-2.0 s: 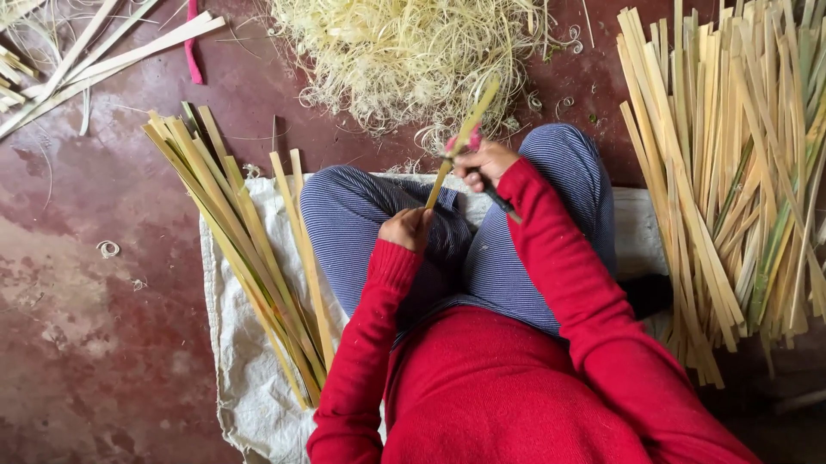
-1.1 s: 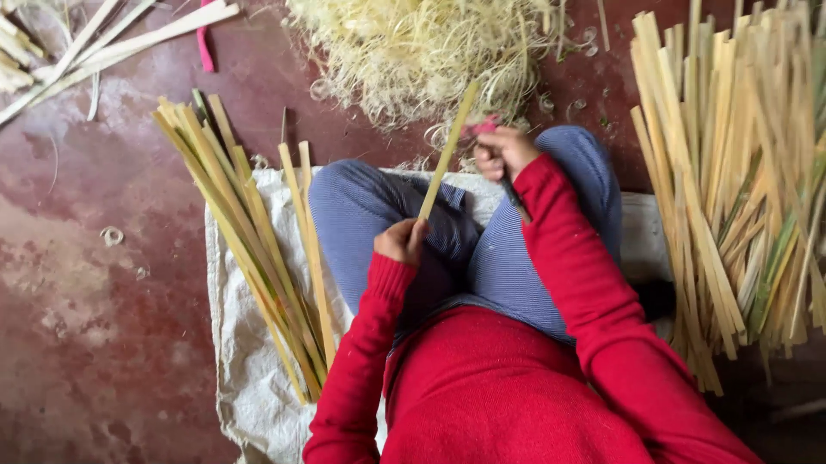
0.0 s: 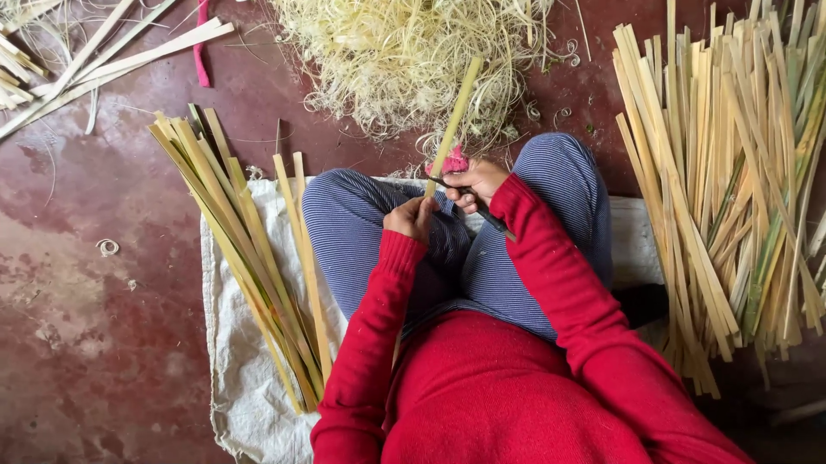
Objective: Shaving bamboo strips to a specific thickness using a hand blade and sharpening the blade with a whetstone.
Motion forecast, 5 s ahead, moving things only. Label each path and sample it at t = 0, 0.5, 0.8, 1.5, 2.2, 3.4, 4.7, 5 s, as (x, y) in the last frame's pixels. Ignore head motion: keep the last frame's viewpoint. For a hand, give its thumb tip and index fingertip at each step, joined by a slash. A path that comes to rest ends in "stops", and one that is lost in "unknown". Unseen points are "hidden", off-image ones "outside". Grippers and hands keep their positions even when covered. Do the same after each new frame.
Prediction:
yellow-green bamboo strip: (427, 198) (425, 231) (423, 240) (412, 233) (419, 238) (442, 210) (423, 203) (436, 246)
small dark-handled knife: (475, 202) (486, 192) (487, 191) (491, 194) (487, 190) (480, 203) (462, 227) (522, 180)
left hand: (429, 201)/(437, 209) (424, 236)/(433, 246) (421, 249)/(429, 258) (415, 240)/(418, 245) (419, 246)/(419, 251) (421, 231)/(431, 235) (419, 216)/(422, 226) (432, 249)/(434, 265)
right hand: (442, 175)/(451, 178) (453, 160)/(462, 165) (457, 160)/(462, 164) (464, 152)/(471, 157) (462, 163)/(470, 169) (461, 168)/(461, 157) (433, 205)/(441, 212) (500, 130)/(515, 145)

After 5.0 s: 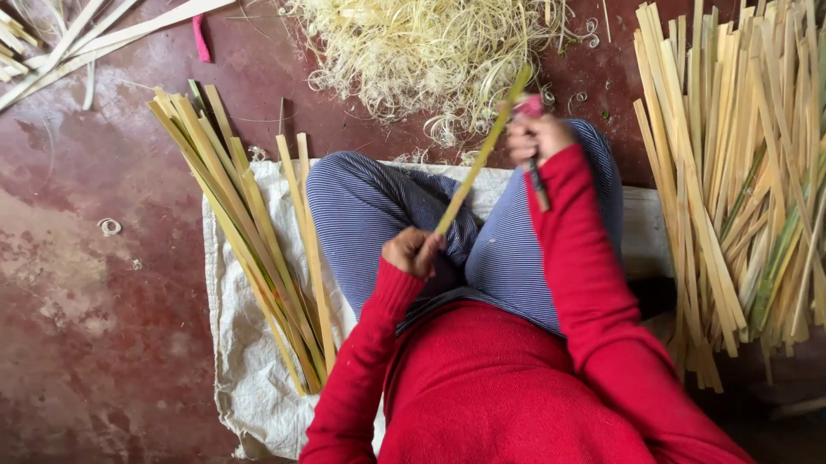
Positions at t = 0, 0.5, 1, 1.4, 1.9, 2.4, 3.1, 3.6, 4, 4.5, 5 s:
yellow-green bamboo strip: (441, 229) (453, 177) (440, 173) (439, 176) (436, 168) (434, 170) (428, 171) (429, 168) (430, 171) (431, 171) (424, 214)
small dark-handled knife: (532, 162) (501, 175) (493, 182) (490, 185) (482, 196) (485, 189) (480, 188) (480, 185) (481, 188) (480, 190) (522, 151)
left hand: (437, 232)/(439, 250) (429, 193)/(444, 189) (437, 178)/(440, 170) (440, 176)/(450, 175) (444, 175)/(439, 159) (452, 169)/(443, 171) (437, 170)/(442, 166) (444, 168)/(440, 170) (442, 171)/(444, 167) (448, 168)/(439, 184) (434, 221)/(426, 250)
right hand: (511, 109)/(526, 125) (486, 137)/(493, 150) (473, 150)/(475, 158) (471, 153)/(474, 163) (452, 165)/(455, 167) (454, 162)/(459, 165) (454, 162)/(447, 156) (447, 157)/(447, 153) (451, 162)/(457, 155) (453, 161)/(458, 161) (499, 112)/(509, 115)

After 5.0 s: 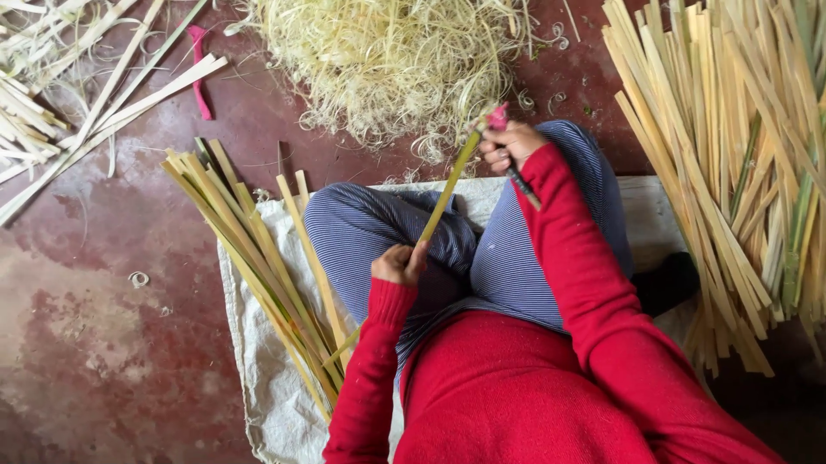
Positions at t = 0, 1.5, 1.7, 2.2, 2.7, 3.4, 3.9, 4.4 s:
yellow-green bamboo strip: (426, 235) (307, 260) (315, 260) stops
small dark-handled knife: (508, 165) (446, 80) outside (576, 95) (552, 160) (590, 194) stops
heap of curly bamboo shavings: (387, 57) (387, 57) (384, 35) (399, 15) outside outside stops
left hand: (428, 242)/(423, 270) (335, 286)/(318, 265) (404, 238)/(380, 212) (459, 128)/(460, 123) (435, 65)/(436, 59) (453, 224)/(452, 219) (466, 269)/(476, 246) (496, 254)/(489, 255)
right hand: (481, 131)/(491, 132) (443, 91)/(434, 58) outside (581, 22)/(528, 87) (569, 87)/(514, 133) (640, 128)/(572, 186) (639, 141)/(569, 135) (624, 143)/(569, 138)

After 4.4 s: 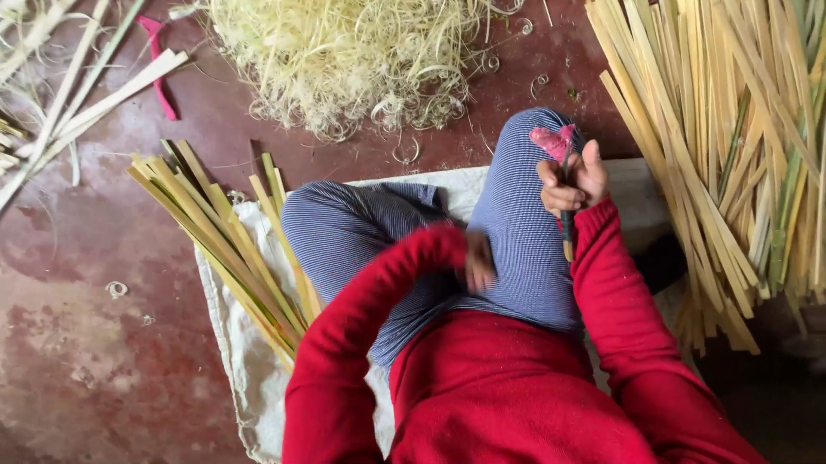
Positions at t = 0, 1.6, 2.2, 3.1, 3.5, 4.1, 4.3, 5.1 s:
small dark-handled knife: (567, 196) (467, 160) (413, 149) (451, 105) (450, 108) (435, 111) (446, 120) (476, 102)
left hand: (473, 262)/(467, 261) (453, 220)/(449, 210) (400, 131)/(393, 130) (350, 153)/(345, 142) (211, 145)/(271, 88) (265, 113)/(286, 100) (282, 98)/(297, 88) (465, 150)/(461, 150)
right hand: (598, 144)/(541, 141) (456, 142)/(447, 139) (411, 159)/(412, 138) (440, 80)/(436, 89) (442, 87)/(447, 99) (426, 103)/(434, 108) (421, 124)/(424, 136) (489, 45)/(459, 48)

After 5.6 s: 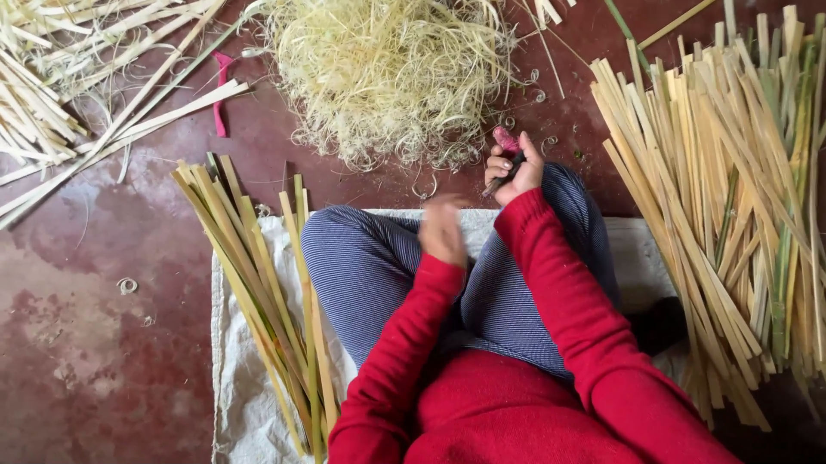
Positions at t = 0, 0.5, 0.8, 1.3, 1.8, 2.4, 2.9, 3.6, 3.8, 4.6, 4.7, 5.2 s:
small dark-handled knife: (506, 171) (464, 142) (476, 151) (496, 167) (491, 170) (486, 163) (485, 175) (467, 232) (474, 232) (503, 212) (504, 207) (486, 222)
flat grey whetstone: hidden hidden hidden hidden hidden (209, 5) (427, 183) (432, 214) (434, 224) (528, 398) (552, 442) (439, 221)
left hand: (475, 226)/(483, 218) (552, 243)/(550, 212) (456, 184)/(448, 163) (326, 129)/(318, 131) (206, 51)/(246, 46) outside (409, 197)/(410, 178) (412, 214)/(419, 204) (413, 217)/(421, 213) (482, 452)/(514, 452) (480, 445)/(517, 442) (413, 214)/(431, 204)
right hand: (526, 124)/(501, 132) (452, 156)/(478, 154) (453, 174)/(459, 179) (483, 144)/(486, 146) (482, 152)/(474, 149) (485, 150)/(473, 150) (482, 183)/(484, 196) (465, 238)/(479, 241) (467, 233)/(471, 217) (502, 214)/(496, 221) (504, 210)/(498, 215) (482, 227)/(485, 218)

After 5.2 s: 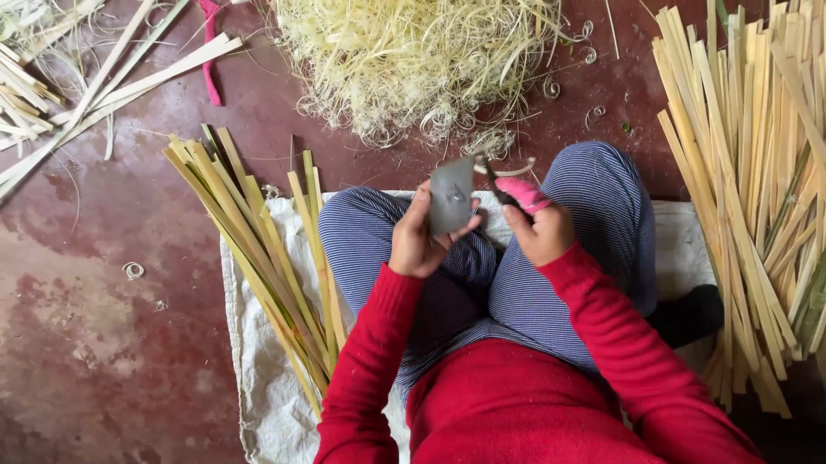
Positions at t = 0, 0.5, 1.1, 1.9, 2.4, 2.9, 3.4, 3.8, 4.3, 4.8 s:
small dark-handled knife: (505, 197) (472, 195) (560, 139) (521, 201) (639, 173) (589, 189) (547, 186) (550, 187) (541, 193) (541, 182)
flat grey whetstone: (452, 196) (448, 175) (439, 172) (430, 149) (386, 94) (529, 170) (519, 166) stops
left hand: (423, 189)/(443, 176) (428, 172)/(439, 166) (412, 166)/(435, 162) (449, 154)/(434, 145) (380, 97)/(379, 73) (520, 180)/(513, 156) (529, 199)/(498, 157) (530, 202)/(503, 159) stops
right hand: (500, 203)/(502, 191) (471, 206)/(486, 203) (556, 97)/(548, 84) (555, 151)/(507, 220) (658, 152)/(633, 151) (567, 195)/(587, 168) (547, 199)/(562, 208) (553, 199)/(567, 205) (541, 206)/(551, 194) (541, 195)/(556, 198)

